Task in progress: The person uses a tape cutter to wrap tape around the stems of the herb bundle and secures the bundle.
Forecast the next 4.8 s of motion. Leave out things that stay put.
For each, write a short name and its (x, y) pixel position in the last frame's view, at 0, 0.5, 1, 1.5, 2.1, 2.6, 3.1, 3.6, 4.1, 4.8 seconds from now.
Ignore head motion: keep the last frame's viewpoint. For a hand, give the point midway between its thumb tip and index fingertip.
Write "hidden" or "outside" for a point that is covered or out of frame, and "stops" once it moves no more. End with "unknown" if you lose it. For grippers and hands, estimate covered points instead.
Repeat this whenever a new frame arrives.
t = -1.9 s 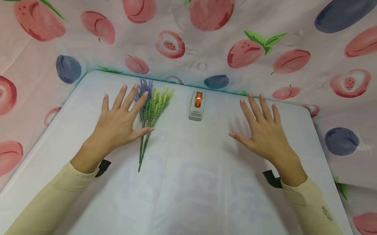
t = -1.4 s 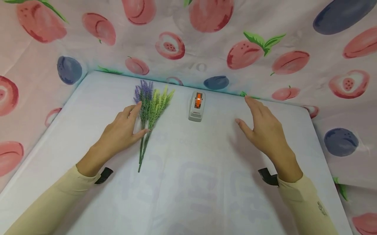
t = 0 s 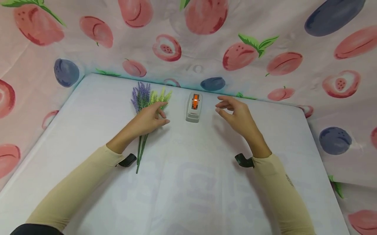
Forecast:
left hand: (170, 112) (184, 103) (193, 101) (198, 102) stops
right hand: (217, 103) (208, 103) (203, 101) (199, 100) (195, 101) (193, 100) (195, 103) (197, 110) (198, 112) (202, 100)

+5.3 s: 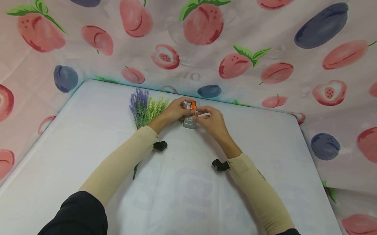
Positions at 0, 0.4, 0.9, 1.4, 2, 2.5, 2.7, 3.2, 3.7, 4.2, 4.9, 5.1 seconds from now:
right hand: (195, 114) (195, 119) (193, 119) (192, 124) (191, 130) (191, 134) (190, 135) (189, 138) (190, 138) (189, 146) (189, 154) (189, 156)

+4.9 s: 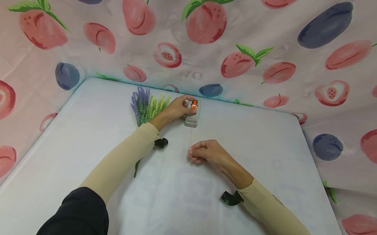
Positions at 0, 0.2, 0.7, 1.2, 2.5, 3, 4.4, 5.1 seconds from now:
artificial purple and green herb bundle: (145, 112) (145, 112) (145, 112) (145, 112) (145, 112) (145, 112) (150, 118) (152, 120)
left hand: (197, 106) (197, 106) (196, 105) (186, 105) (149, 122) (144, 128) (154, 135) (146, 123)
right hand: (190, 153) (190, 155) (189, 158) stops

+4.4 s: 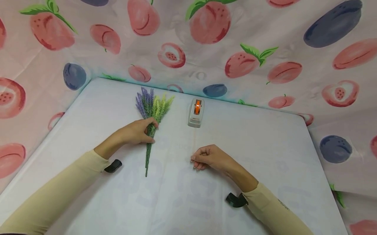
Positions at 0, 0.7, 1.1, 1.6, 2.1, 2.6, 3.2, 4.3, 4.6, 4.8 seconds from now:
artificial purple and green herb bundle: (152, 117) (155, 119) (155, 120) (158, 121) (157, 121) (160, 121) (162, 121) (182, 113) (192, 113) (200, 116)
left hand: (158, 134) (150, 122) (152, 127) (151, 130) (155, 133) (156, 133) (157, 136) (171, 139) (177, 139) (181, 140)

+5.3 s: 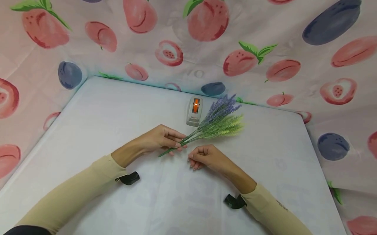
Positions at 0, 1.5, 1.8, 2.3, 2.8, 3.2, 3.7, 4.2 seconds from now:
artificial purple and green herb bundle: (211, 128) (219, 142) (222, 143) (230, 143) (232, 144) (232, 145) (236, 145) (240, 146)
left hand: (184, 142) (186, 148) stops
right hand: (190, 158) (188, 158) (190, 155) (195, 148) (192, 149) (191, 149) (200, 148) (203, 149)

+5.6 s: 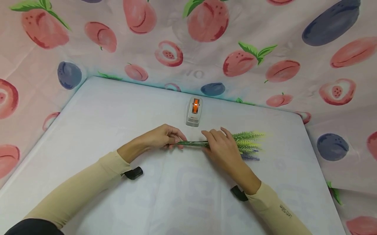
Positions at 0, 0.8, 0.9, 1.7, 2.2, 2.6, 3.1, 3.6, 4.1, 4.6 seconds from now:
left hand: (183, 141) (185, 142) (185, 141) (184, 138) (185, 137) (184, 138) (183, 135) stops

